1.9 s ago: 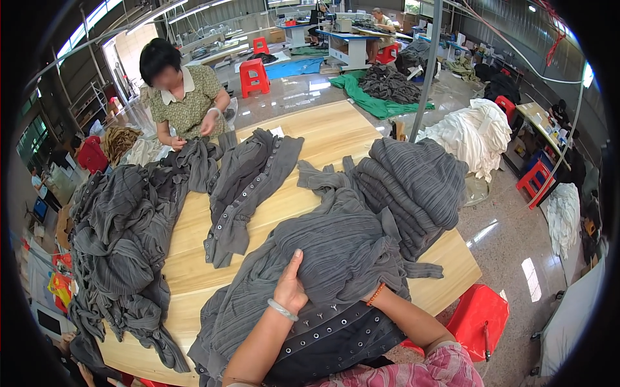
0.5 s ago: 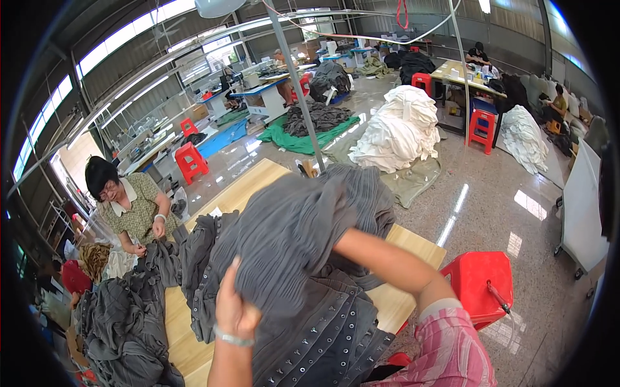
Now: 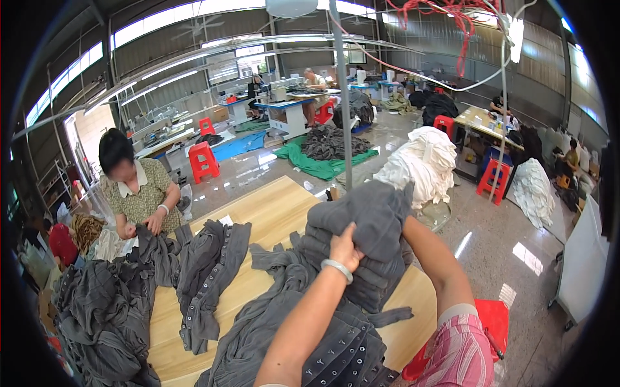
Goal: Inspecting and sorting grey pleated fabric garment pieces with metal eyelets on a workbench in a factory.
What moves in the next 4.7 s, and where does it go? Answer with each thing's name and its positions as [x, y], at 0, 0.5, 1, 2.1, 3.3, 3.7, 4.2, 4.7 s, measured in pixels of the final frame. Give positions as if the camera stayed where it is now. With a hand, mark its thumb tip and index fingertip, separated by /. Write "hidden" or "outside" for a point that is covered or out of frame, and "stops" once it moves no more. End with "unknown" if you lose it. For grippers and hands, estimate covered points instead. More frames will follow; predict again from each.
grey pleated garment: [370, 217] [375, 216] [357, 227] [343, 237] stops
left hand: [355, 220]/[357, 219] [358, 227]/[352, 225] [355, 230]/[347, 234] [352, 311]/[335, 294] [356, 302]/[348, 282] [355, 301]/[345, 273] [350, 296]/[347, 275] [352, 279]/[345, 249]
right hand: [379, 209]/[380, 203] [408, 197]/[411, 192] [350, 202]/[344, 187] [336, 221]/[330, 214] [344, 213]/[336, 207] [340, 214]/[335, 209] [337, 217]/[332, 211] [335, 221]/[329, 216]

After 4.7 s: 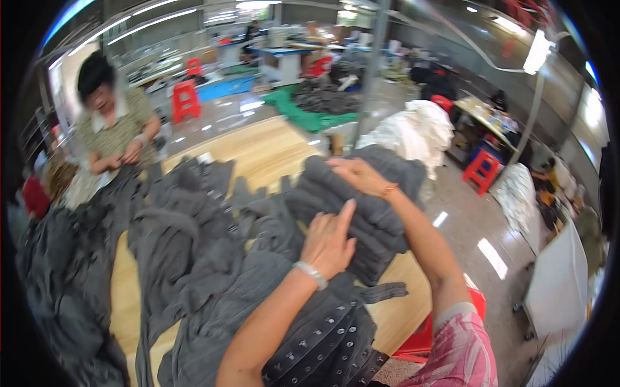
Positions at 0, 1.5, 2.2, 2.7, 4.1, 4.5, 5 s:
grey pleated garment with eyelets: [254, 300] [236, 352] [256, 332] [255, 334] [245, 346] [245, 341] [239, 349]
grey pleated garment with long strap: [172, 247] [172, 247] [166, 243] [162, 248] [156, 252] stops
left hand: [352, 241]/[351, 205] outside [206, 317]/[198, 310] [207, 327]/[203, 321] [193, 339]/[185, 325] [171, 334]/[174, 333] [151, 336]/[155, 326]
right hand: [337, 170]/[330, 164] [316, 310]/[309, 305] [153, 228]/[158, 224] [181, 262]/[166, 226] [217, 292]/[207, 285] [195, 287]/[181, 265] [211, 331]/[208, 325]

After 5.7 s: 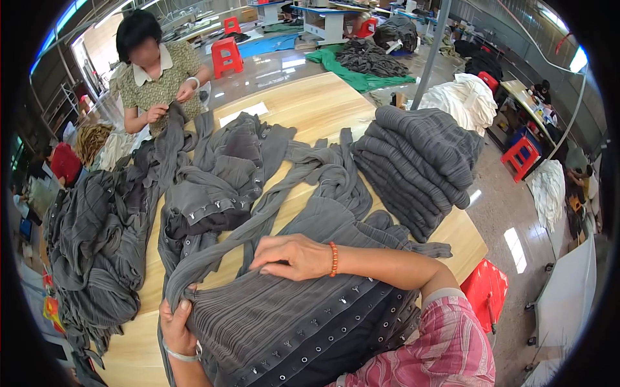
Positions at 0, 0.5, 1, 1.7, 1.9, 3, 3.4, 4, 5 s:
grey pleated garment with eyelets: [286, 305] [283, 292] [288, 290] [284, 255] [289, 252] [308, 287] [305, 302] [301, 331] [256, 308]
left hand: [186, 302]/[186, 285] [183, 299]/[184, 283] [183, 302]/[184, 287] [185, 251]/[185, 242] [188, 265]/[168, 253] [294, 364]/[291, 357] [296, 369]/[287, 359] outside [152, 343]/[155, 345]
right hand: [267, 273]/[257, 265] [330, 251]/[324, 241] [351, 218]/[346, 215] [313, 187]/[311, 179] [323, 179]/[321, 169] [404, 268]/[395, 266] [424, 274]/[414, 272] [443, 297]/[438, 293] [380, 196]/[369, 191]

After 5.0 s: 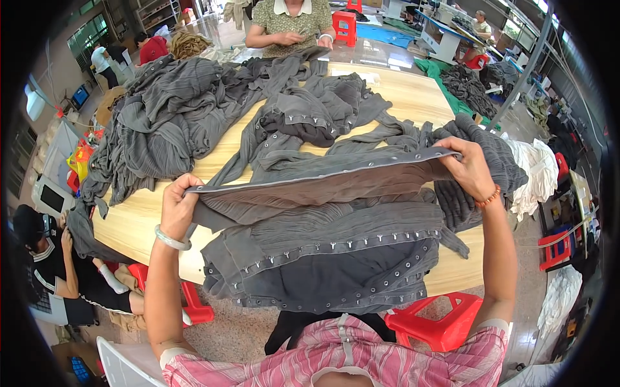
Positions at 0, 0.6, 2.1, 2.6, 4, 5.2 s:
grey pleated garment with eyelets: [325, 186] [328, 176] [330, 172] [358, 172] [340, 194] [347, 213]
left hand: [197, 190]/[200, 192] [258, 197]/[256, 170] [277, 182]/[276, 178] [270, 205]/[271, 198] [296, 243]/[296, 233] [241, 231]/[247, 211]
right hand: [442, 154]/[436, 150] [383, 156]/[385, 144] [337, 186]/[337, 170] [481, 170]/[480, 168] [413, 166]/[414, 170] [425, 233]/[422, 229]

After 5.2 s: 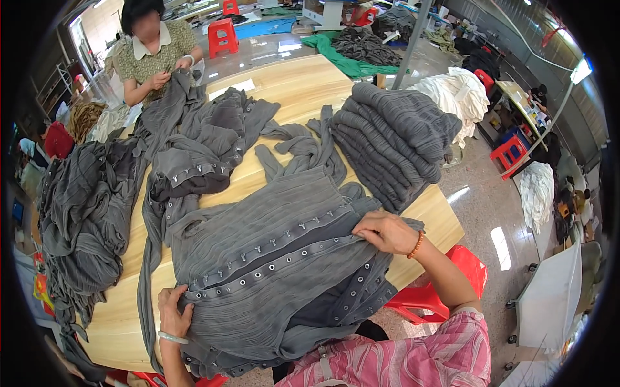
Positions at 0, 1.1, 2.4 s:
grey pleated garment with eyelets: [271, 252] [261, 249] [254, 248]
left hand: [189, 310]/[183, 289] [181, 240]/[167, 234] [144, 222]/[146, 226]
right hand: [363, 234]/[357, 231] [309, 179]/[306, 166] [218, 127]/[211, 106]

